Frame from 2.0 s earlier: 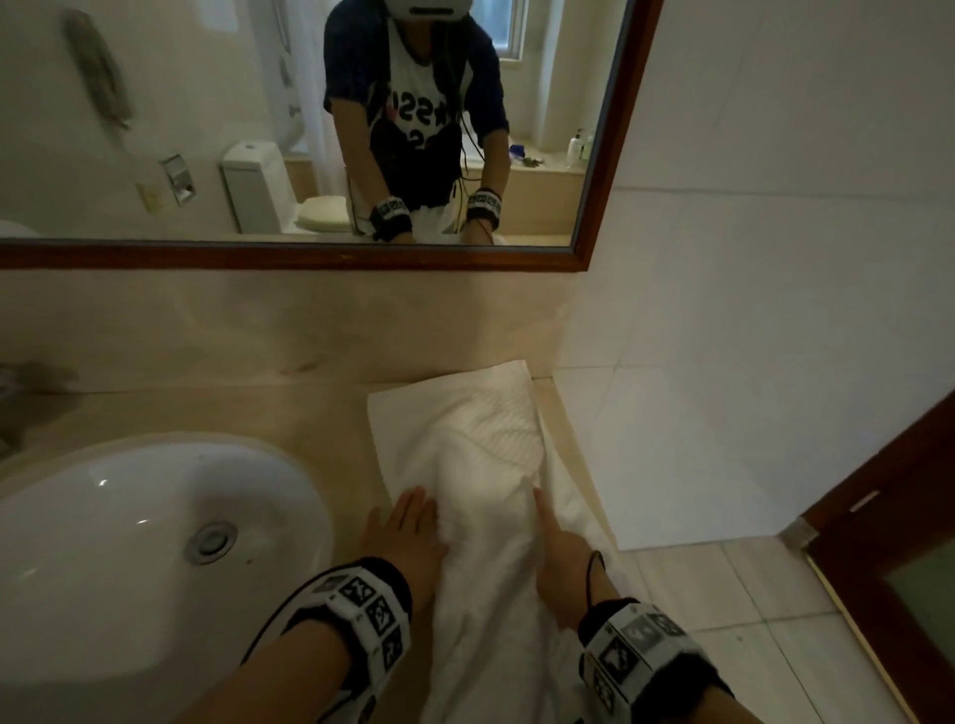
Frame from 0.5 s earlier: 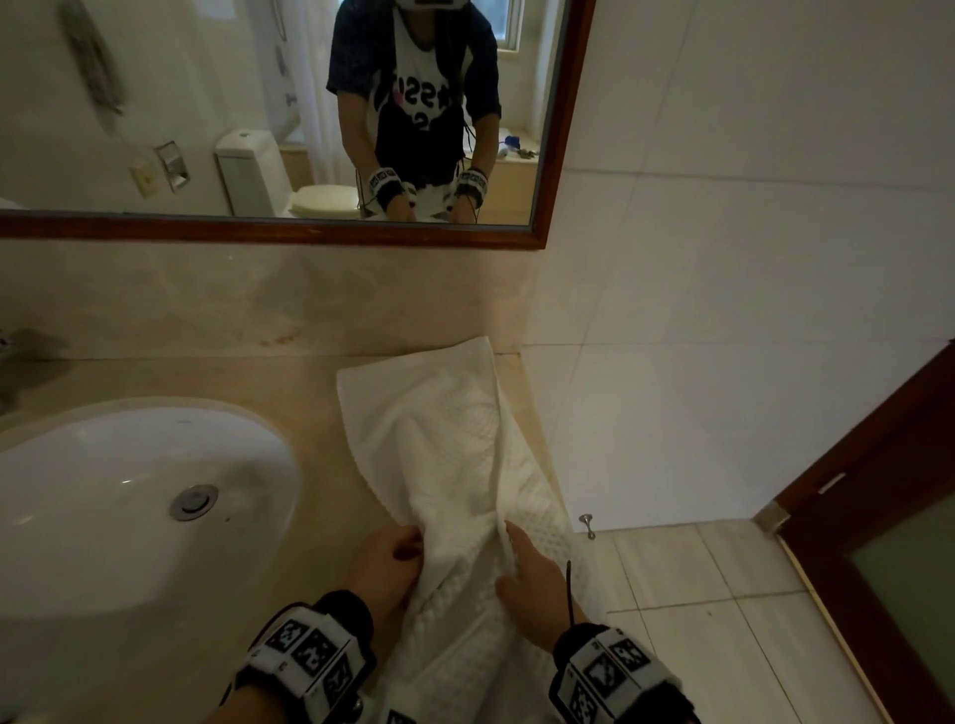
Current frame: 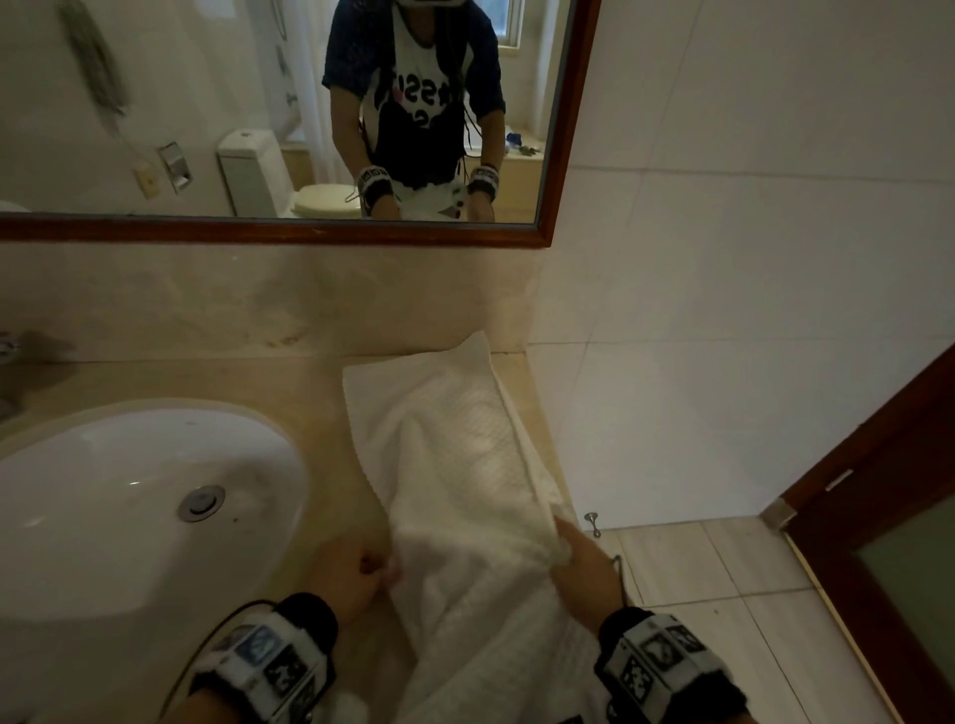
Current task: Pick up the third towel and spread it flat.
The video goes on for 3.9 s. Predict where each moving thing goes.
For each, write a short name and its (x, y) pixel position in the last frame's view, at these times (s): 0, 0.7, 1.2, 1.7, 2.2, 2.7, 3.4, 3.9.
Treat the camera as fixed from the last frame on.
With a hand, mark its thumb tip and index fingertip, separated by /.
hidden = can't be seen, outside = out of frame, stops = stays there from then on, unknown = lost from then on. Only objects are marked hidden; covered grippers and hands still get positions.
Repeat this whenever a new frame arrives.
white waffle-textured towel: (467, 530) (463, 536) (447, 565) (445, 625) (448, 692) (448, 701) (446, 683) (459, 587)
left hand: (405, 561)/(389, 582) (399, 602)/(393, 551) (402, 616)/(367, 562) (372, 678)/(348, 682) outside outside outside (349, 583)/(354, 608)
right hand: (557, 562)/(544, 507) (557, 563)/(552, 517) (548, 571)/(565, 577) (525, 684)/(553, 691) outside/(569, 705) outside outside (549, 638)/(548, 636)

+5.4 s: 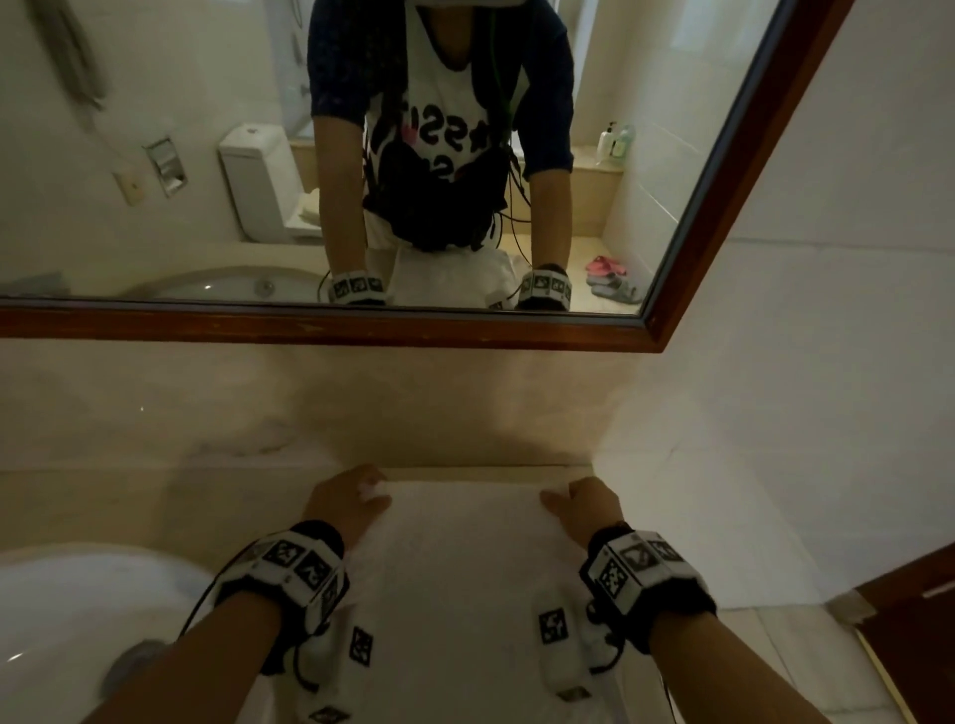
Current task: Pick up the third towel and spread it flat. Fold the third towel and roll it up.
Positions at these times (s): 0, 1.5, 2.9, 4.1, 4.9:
white waffle-textured towel: (463, 597) (459, 634) outside outside outside
left hand: (390, 490)/(379, 481) (392, 526)/(368, 540) (399, 693)/(403, 664) outside outside
right hand: (541, 488)/(566, 512) (527, 527)/(538, 540) (545, 667)/(518, 597) outside outside

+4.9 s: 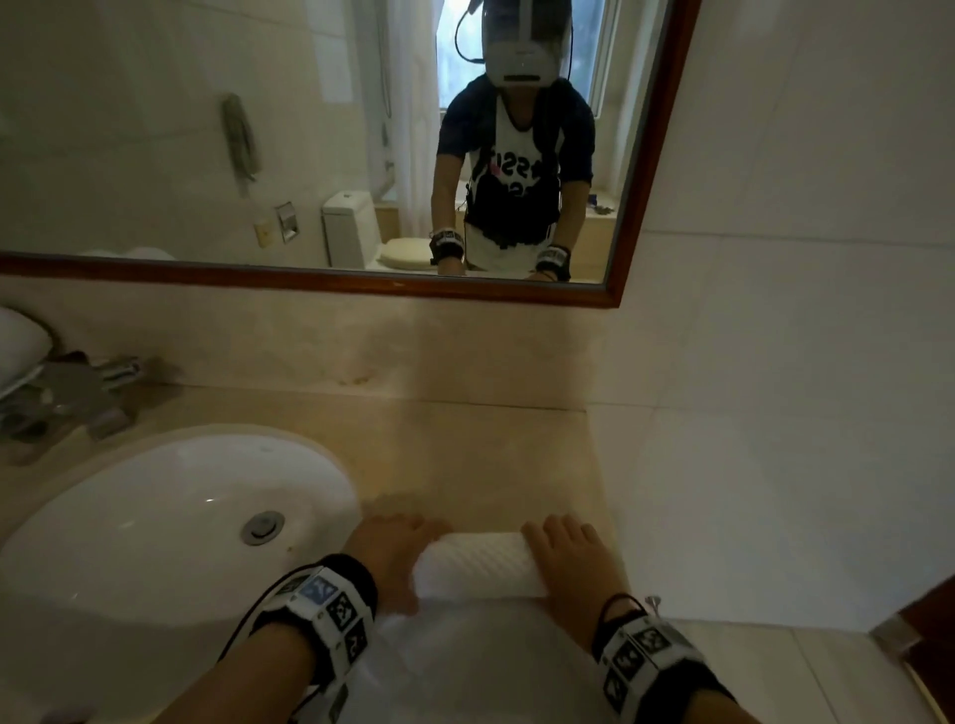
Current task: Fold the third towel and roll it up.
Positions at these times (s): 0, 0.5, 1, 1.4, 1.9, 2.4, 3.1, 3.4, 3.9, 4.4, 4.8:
white waffle-textured towel: (477, 597) (492, 587) (489, 591) (483, 592) (468, 554) (475, 570) (470, 542) (472, 535) (468, 550) (474, 564) (484, 579)
left hand: (429, 591)/(454, 517) (423, 595)/(449, 528) (427, 558)/(438, 513) (423, 568)/(442, 509) (434, 519)/(436, 481) (421, 567)/(437, 516) (412, 525)/(432, 470) (431, 513)/(435, 458) (421, 556)/(436, 489) (428, 568)/(448, 489) (436, 629)/(446, 518)
right hand: (544, 641)/(534, 574) (540, 574)/(526, 527) (552, 579)/(523, 535) (544, 588)/(524, 540) (518, 560)/(512, 502) (519, 568)/(510, 514) (530, 538)/(517, 483) (512, 534)/(517, 480) (515, 565)/(497, 497) (503, 569)/(500, 499) (525, 588)/(497, 517)

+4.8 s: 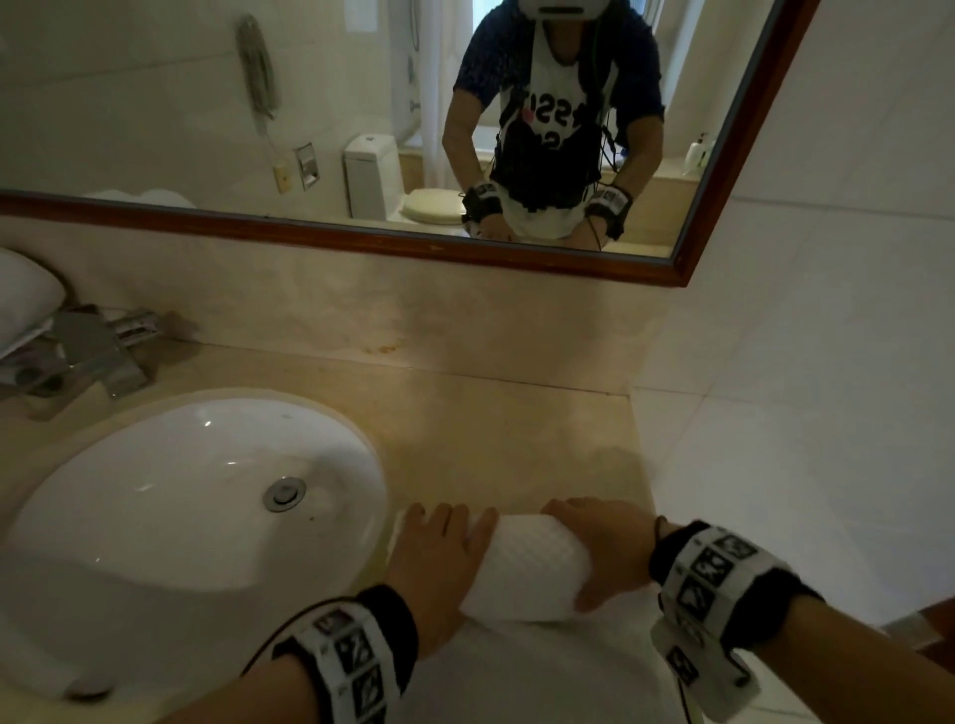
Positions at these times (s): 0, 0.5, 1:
white waffle-textured towel: (522, 582) (530, 608) (531, 636)
left hand: (471, 634)/(482, 513) (481, 616)/(505, 524) (468, 671)/(503, 562)
right hand: (568, 597)/(537, 513) (570, 649)/(534, 536) (569, 703)/(540, 563)

